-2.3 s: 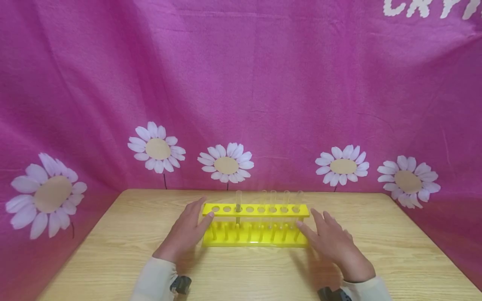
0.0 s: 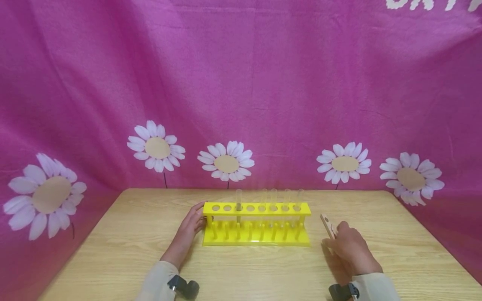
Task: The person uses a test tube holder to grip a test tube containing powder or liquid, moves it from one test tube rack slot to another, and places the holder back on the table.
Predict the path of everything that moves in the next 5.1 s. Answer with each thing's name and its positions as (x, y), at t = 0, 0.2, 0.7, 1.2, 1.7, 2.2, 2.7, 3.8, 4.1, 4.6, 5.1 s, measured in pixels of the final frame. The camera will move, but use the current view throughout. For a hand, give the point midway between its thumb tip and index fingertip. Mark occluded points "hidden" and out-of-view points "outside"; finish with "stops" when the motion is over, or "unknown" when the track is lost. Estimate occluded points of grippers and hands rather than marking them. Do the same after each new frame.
wooden test tube holder: (330, 229) (331, 229) (331, 229) (331, 229) (331, 228) (330, 228) (330, 227) (331, 214) (333, 211) (335, 208) (329, 197)
right hand: (331, 235) (331, 234) (334, 234) (334, 234) (334, 234) (335, 235) (337, 233) (334, 218) (335, 216) (337, 216) (331, 204)

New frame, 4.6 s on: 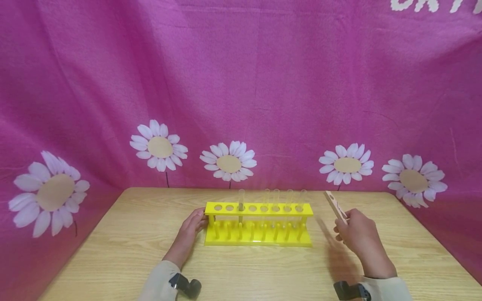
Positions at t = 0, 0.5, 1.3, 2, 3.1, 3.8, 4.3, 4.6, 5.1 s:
wooden test tube holder: (337, 209) (332, 198) (309, 194) (279, 189) (259, 192) (256, 193) (251, 194) stops
right hand: (339, 217) (334, 205) (312, 200) (286, 199) (267, 201) (263, 203) (259, 203) stops

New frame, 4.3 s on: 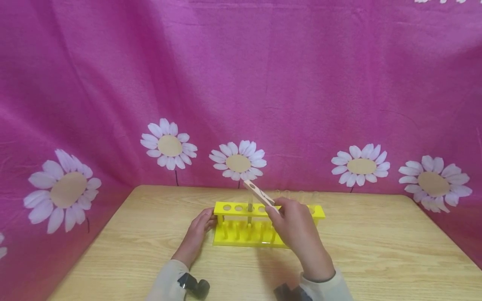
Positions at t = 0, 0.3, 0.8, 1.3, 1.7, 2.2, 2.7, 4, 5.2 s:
wooden test tube holder: (261, 195) (262, 194) (262, 194) (261, 196) (260, 196) (259, 200) (259, 207) (259, 213) (259, 212)
right hand: (269, 205) (269, 205) (269, 206) (268, 207) (267, 208) (267, 212) (267, 217) (268, 223) (268, 222)

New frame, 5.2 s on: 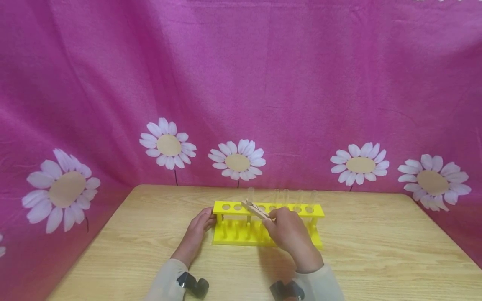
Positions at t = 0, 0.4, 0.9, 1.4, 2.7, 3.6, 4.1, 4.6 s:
wooden test tube holder: (258, 212) (258, 211) (258, 210) (257, 210) (258, 205) (259, 200) stops
glass test tube with dark powder: (249, 207) (249, 206) (249, 206) (249, 205) (250, 200) (251, 196) (251, 194) (251, 191)
right hand: (267, 221) (267, 219) (266, 218) (265, 218) (266, 213) (267, 210) stops

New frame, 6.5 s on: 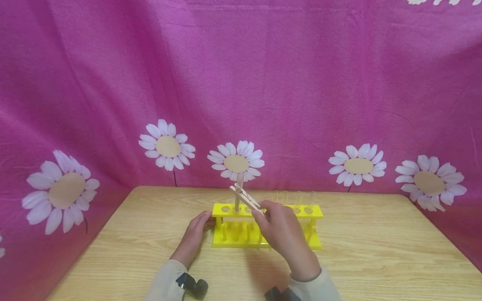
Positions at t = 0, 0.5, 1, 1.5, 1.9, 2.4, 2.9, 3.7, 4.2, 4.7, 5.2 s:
wooden test tube holder: (248, 199) (246, 202) (246, 205) (245, 207) (245, 210) stops
glass test tube with dark powder: (239, 193) (237, 196) (237, 199) (237, 202) (237, 204) (237, 206) stops
right hand: (255, 210) (255, 212) (255, 214) (254, 217) (255, 219) (255, 220) stops

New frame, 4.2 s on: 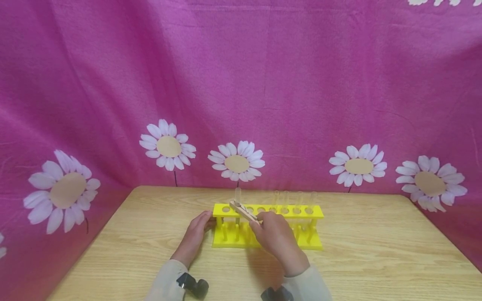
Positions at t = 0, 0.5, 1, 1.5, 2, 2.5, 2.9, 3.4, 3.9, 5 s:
wooden test tube holder: (246, 212) (246, 213) (246, 213) (245, 212) (246, 211) (246, 208) (246, 203) (247, 198) (249, 196) (255, 193)
right hand: (256, 222) (256, 223) (256, 224) (256, 223) (256, 223) (256, 220) (256, 218) (256, 213) (258, 211) (263, 207)

